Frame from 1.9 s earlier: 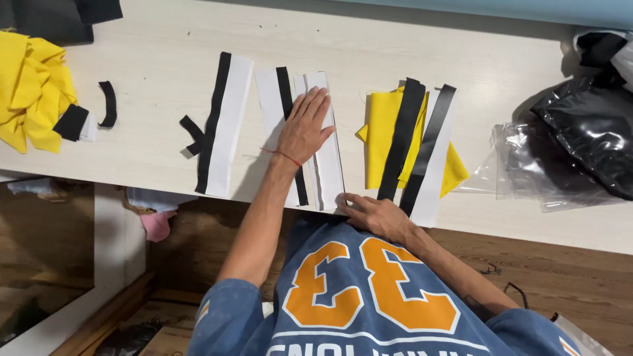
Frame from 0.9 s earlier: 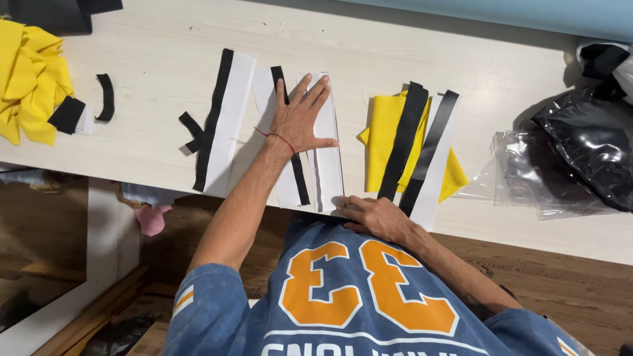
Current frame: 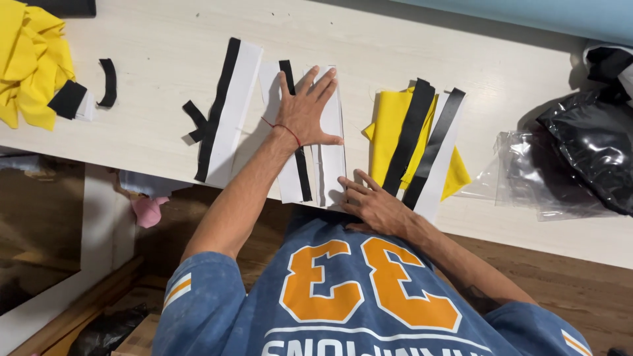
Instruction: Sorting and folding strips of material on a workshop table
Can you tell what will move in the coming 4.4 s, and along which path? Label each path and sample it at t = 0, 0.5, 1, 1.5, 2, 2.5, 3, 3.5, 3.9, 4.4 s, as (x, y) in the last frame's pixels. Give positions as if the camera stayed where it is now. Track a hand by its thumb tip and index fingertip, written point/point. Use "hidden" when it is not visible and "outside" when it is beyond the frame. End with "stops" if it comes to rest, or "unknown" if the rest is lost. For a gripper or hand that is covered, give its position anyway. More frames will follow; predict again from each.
white and black strip bundle: (274, 109) (274, 109) (274, 109) (274, 109) (282, 147) (300, 159) (297, 164) (289, 162) (256, 133) (286, 141)
left hand: (344, 145)/(335, 78) (345, 143)/(336, 82) (341, 135)/(326, 78) (290, 147)/(262, 123) (286, 154)/(267, 127) (311, 177)/(305, 143) (294, 150)/(287, 127) (291, 149)/(286, 122) (263, 140)/(260, 129) (290, 151)/(295, 145)
right hand: (347, 227)/(343, 208) (348, 227)/(343, 207) (343, 225)/(341, 209) (340, 214)/(339, 202) (326, 209)/(324, 199) (327, 205)/(332, 162) (320, 202)/(317, 163) (317, 171)/(320, 171) (317, 166)/(330, 166) (321, 162)/(328, 163)

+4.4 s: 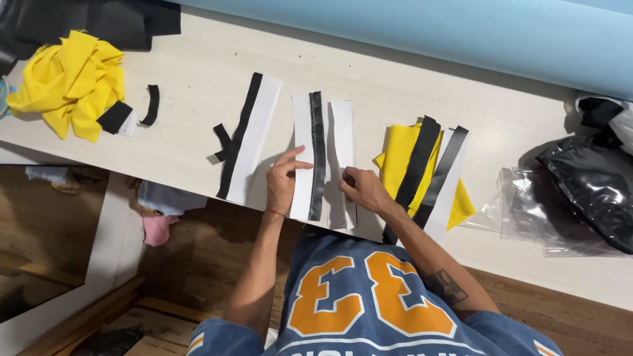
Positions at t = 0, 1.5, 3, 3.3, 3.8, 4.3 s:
white strip stack with black underlayer: (342, 161) (346, 160) (349, 159) (351, 158) (354, 157) (360, 158)
white and black strip bundle: (310, 158) (317, 150) (334, 161) (335, 160) (336, 159) (341, 159)
left hand: (309, 171)/(314, 166) (315, 161)/(321, 159) (341, 218)/(334, 184) (341, 216)/(336, 182) (341, 213)/(336, 180) (342, 213)/(339, 177)

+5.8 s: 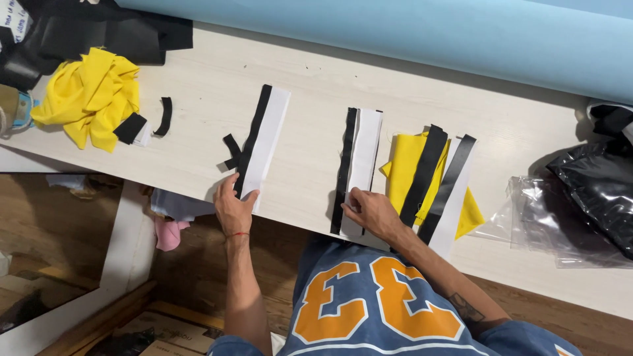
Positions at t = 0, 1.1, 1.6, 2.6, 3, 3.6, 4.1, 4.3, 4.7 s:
white and black strip bundle: (261, 148) (319, 167) (318, 166) (319, 165) (324, 167) (254, 165) (299, 142) (314, 156) (299, 173)
left hand: (258, 194)/(237, 175) (313, 207)/(300, 184) (314, 205)/(297, 184) (313, 205)/(297, 182) (316, 208)/(301, 183) (241, 183)/(198, 160) (308, 183)/(315, 187) (304, 192)/(317, 195) (318, 207)/(330, 193)
right hand: (342, 208)/(354, 206) (340, 220)/(351, 213) (337, 242)/(330, 210) (354, 214)/(353, 213) (352, 210)/(329, 197) (353, 216)/(350, 209) stops

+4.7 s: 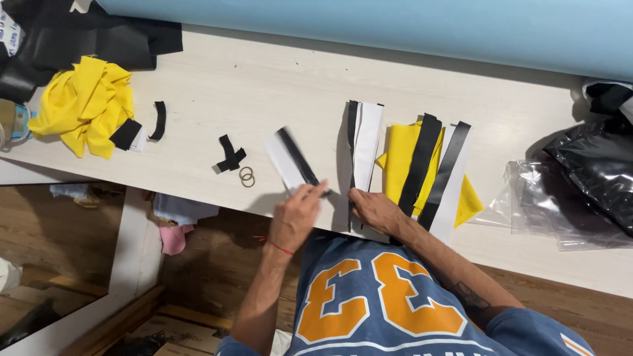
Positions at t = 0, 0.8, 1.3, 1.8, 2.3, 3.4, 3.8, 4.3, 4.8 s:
white strip stack with black underlayer: (365, 164) (370, 163) (369, 163) (372, 167) (370, 167) (345, 152) stops
white and black strip bundle: (352, 164) (362, 163) (362, 163) (362, 166) (358, 160) (330, 147) stops
white and black strip bundle: (295, 168) (304, 162) (335, 153) (350, 164) (352, 160) (326, 146) stops
metal ring: (246, 173) (246, 173) (246, 173) (246, 173) (246, 173) (287, 154) (299, 148) stops
small crossed black scraps: (230, 156) (230, 156) (230, 156) (230, 156) (230, 156) (230, 156) (227, 151) (271, 133) (271, 133)
glossy black strip: (444, 176) (444, 176) (444, 176) (444, 176) (444, 176) (444, 176) (444, 176) (428, 176) (439, 179)
bunch of white strips: (451, 192) (451, 192) (451, 192) (451, 192) (451, 192) (451, 192) (451, 192) (444, 170) (441, 154)
left hand: (316, 201)/(328, 186) (305, 175)/(297, 165) (336, 161)/(336, 130) (349, 185)/(360, 147) (349, 192)/(351, 168) (288, 168)/(291, 157) (241, 166)/(230, 146) (319, 159)/(318, 142) (410, 193)/(414, 157)
right hand: (352, 210)/(354, 204) (356, 209)/(357, 204) (356, 209)/(356, 204) (356, 211)/(357, 207) (353, 214)/(351, 203) (310, 202)/(304, 189) (368, 196)/(370, 187) (405, 194)/(421, 182) (417, 204)/(446, 178)

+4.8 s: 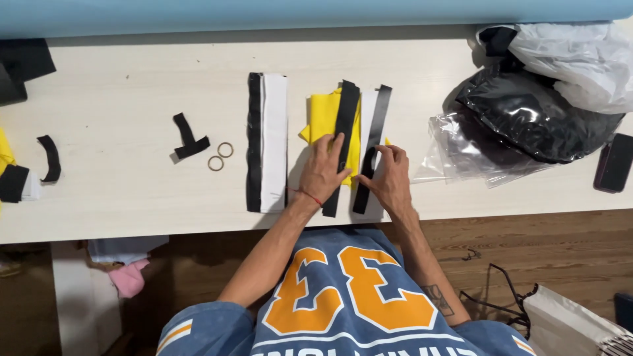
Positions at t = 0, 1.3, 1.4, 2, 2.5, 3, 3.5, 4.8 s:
matte black strip: (342, 143) (346, 169) (346, 170) (351, 168) (350, 167) (343, 154) (348, 145) (360, 147)
glossy black strip: (373, 148) (364, 172) (362, 173) (366, 169) (366, 168) (393, 156) (442, 170) (463, 179)
bunch of white strips: (368, 124) (378, 146) (378, 146) (378, 146) (378, 146) (378, 146) (378, 146) (375, 153)
left hand: (350, 170)/(343, 133) (351, 179)/(348, 175) (350, 177)/(348, 177) (344, 179)/(345, 183) (353, 175)/(350, 180) (340, 156)/(347, 156) (346, 176)/(324, 150) (378, 214)/(383, 199)
right hand: (358, 178)/(378, 147) (354, 190)/(358, 178) (364, 175)/(360, 176) (354, 181)/(360, 183) (360, 172)/(362, 176) (396, 164)/(395, 165) (445, 176)/(440, 171) (453, 180)/(454, 184)

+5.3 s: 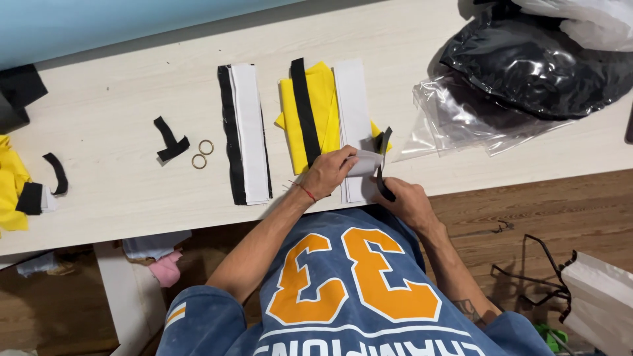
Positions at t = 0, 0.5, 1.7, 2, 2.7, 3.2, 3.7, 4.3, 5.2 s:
glossy black strip: (382, 173) (386, 169) (419, 155) (420, 155) (411, 150) (412, 146) (365, 129) (354, 136) (353, 123)
bunch of white strips: (355, 129) (355, 129) (324, 53) (288, 13) (301, 127) (296, 124) stops
left hand: (357, 159)/(359, 156) (358, 175)/(360, 164) (305, 49)/(306, 51) (289, 61)/(287, 42) (311, 192)/(315, 181) (354, 189)/(353, 175) (357, 201)/(352, 191) (335, 159)/(330, 145) (329, 163)/(322, 133)
right hand: (371, 198)/(385, 191) (372, 192)/(384, 191) (400, 161)/(416, 162) (404, 160)/(419, 165) (392, 159)/(404, 160) (419, 151)/(409, 141) (362, 133)/(365, 113) (358, 145)/(363, 124) (335, 154)/(335, 139)

